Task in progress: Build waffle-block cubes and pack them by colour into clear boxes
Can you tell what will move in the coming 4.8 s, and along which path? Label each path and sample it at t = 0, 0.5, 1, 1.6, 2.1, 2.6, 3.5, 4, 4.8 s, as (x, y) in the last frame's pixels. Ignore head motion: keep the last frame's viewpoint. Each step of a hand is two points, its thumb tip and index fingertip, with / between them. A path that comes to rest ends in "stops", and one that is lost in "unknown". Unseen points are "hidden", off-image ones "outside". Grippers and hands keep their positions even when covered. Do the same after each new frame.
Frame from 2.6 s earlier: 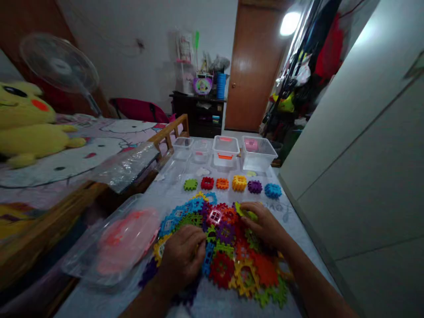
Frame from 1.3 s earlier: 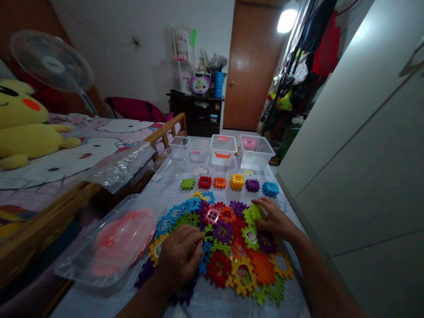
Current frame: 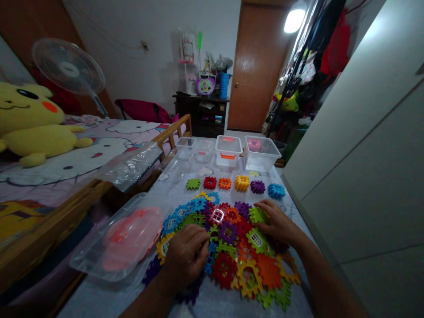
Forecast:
lime green solid waffle block: (258, 215) (256, 216) (244, 204) (176, 187) (174, 191) stops
left hand: (205, 240)/(212, 241) (205, 240)/(212, 240) (206, 245)/(213, 247) (206, 246)/(212, 247) (207, 246)/(213, 245) (207, 245)/(213, 246) (204, 244)/(212, 245) (202, 243)/(211, 244) (158, 198)/(166, 193)
right hand: (259, 225)/(252, 207) (255, 225)/(251, 209) (243, 212)/(238, 197) (175, 195)/(180, 185) (174, 198)/(178, 188) (176, 197)/(178, 188) (266, 211)/(264, 206) (270, 211)/(267, 208) (266, 214)/(264, 211)

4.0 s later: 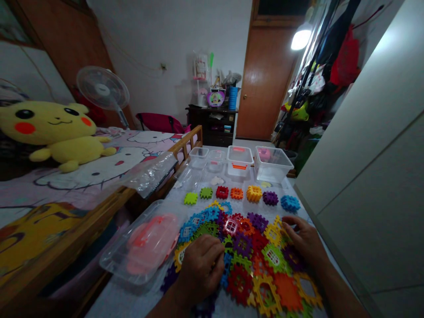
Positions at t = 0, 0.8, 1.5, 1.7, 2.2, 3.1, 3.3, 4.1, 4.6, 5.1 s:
blue waffle block with white window: hidden (211, 214) (211, 214) (211, 214) (211, 214) (216, 220) (230, 226) (235, 231) (236, 241) (235, 238)
left hand: (219, 253)/(227, 254) (175, 205)/(183, 201) (181, 208)/(176, 214) (179, 210)/(175, 215) (178, 210)/(178, 211) (216, 234)/(219, 211) (234, 239)/(233, 215) (233, 243)/(233, 218) (233, 248)/(234, 226) (231, 247)/(231, 225)
right hand: (284, 224)/(282, 221) (281, 226)/(278, 224) (281, 226)/(278, 224) (281, 226)/(278, 224) (281, 226)/(278, 225) (280, 227)/(278, 225) (279, 224)/(277, 222) (239, 217)/(235, 219) (210, 220)/(203, 208) (215, 219)/(211, 206)

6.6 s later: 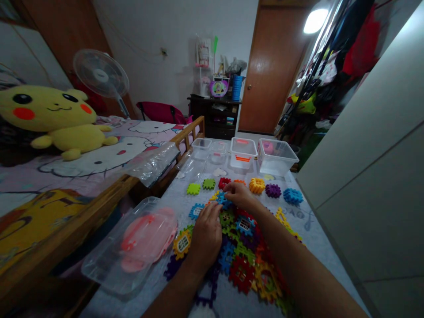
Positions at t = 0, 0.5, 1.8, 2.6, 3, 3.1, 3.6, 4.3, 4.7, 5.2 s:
blue waffle block with white window: (245, 226) (245, 224) (259, 218) (258, 219) (259, 219) (258, 220) (285, 210) (298, 220) (293, 193) (293, 194)
left hand: (216, 218)/(223, 206) (214, 222)/(210, 210) stops
right hand: (227, 196)/(224, 193) (248, 214)/(248, 214) (267, 228)/(253, 210) (266, 229)/(250, 213) (266, 230)/(250, 211) (266, 230)/(250, 211) (286, 221)/(278, 203) (300, 226)/(293, 212) (298, 199)/(291, 186) (295, 202)/(289, 185)

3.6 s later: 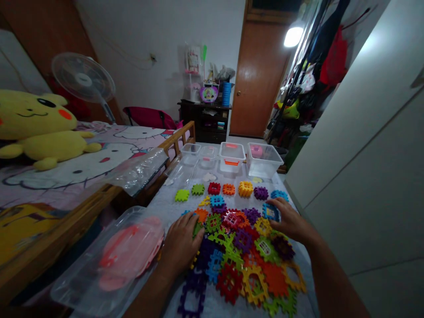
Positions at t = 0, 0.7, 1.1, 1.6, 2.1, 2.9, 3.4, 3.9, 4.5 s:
blue waffle block with white window: (271, 212) (284, 220) (279, 194) stops
yellow square waffle block: (263, 227) (263, 227) (263, 227) (263, 227) (263, 227) (263, 227) (264, 223) (270, 220) (270, 219)
right hand: (273, 222)/(265, 205) (287, 227)/(280, 213) (284, 200)/(277, 188) (281, 203)/(276, 187) (281, 203)/(275, 187) (266, 223)/(262, 222) (269, 218)/(266, 218) (269, 222)/(267, 222) (268, 225)/(264, 211)

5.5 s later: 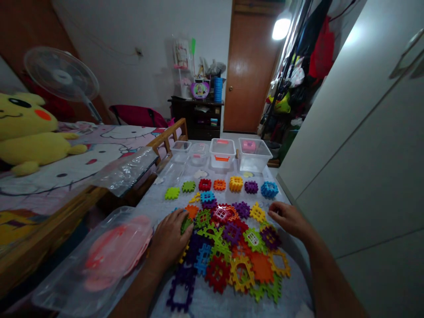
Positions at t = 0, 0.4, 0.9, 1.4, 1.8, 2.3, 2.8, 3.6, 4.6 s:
yellow square waffle block: (258, 213) (258, 213) (258, 213) (254, 217) (248, 219) (258, 211) (256, 213) (268, 210) (268, 212)
purple waffle block: (270, 237) (269, 237) (265, 210) (259, 215) (254, 220) (247, 225) stops
right hand: (267, 214)/(269, 216) (269, 233)/(267, 226) (261, 211)/(262, 208) (248, 224)/(250, 213) (247, 227)/(246, 215) (256, 217)/(254, 202) (255, 220)/(253, 206) (266, 215)/(265, 202) (265, 217)/(264, 205)

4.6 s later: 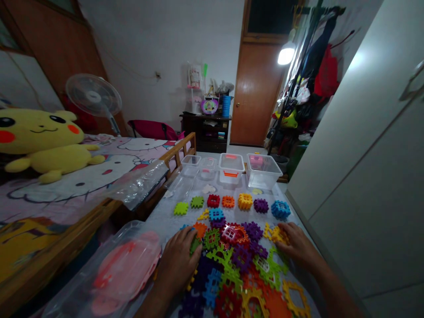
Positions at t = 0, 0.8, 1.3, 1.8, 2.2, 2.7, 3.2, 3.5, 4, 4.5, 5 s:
yellow square waffle block: (280, 235) (283, 235) (281, 235) (273, 209) (259, 198) (245, 198) stops
purple waffle block: (258, 250) (258, 250) (258, 250) (258, 250) (258, 250) (258, 250) (258, 250) (258, 250) (259, 247) (260, 232) (256, 227)
right hand: (278, 241)/(275, 227) (281, 241)/(278, 224) (280, 242)/(277, 225) (275, 218)/(268, 202) (260, 205)/(254, 191) (248, 204)/(241, 192) (260, 215)/(255, 200) (260, 242)/(257, 232) (257, 256)/(261, 250) (260, 243)/(261, 231) (253, 233)/(256, 220)

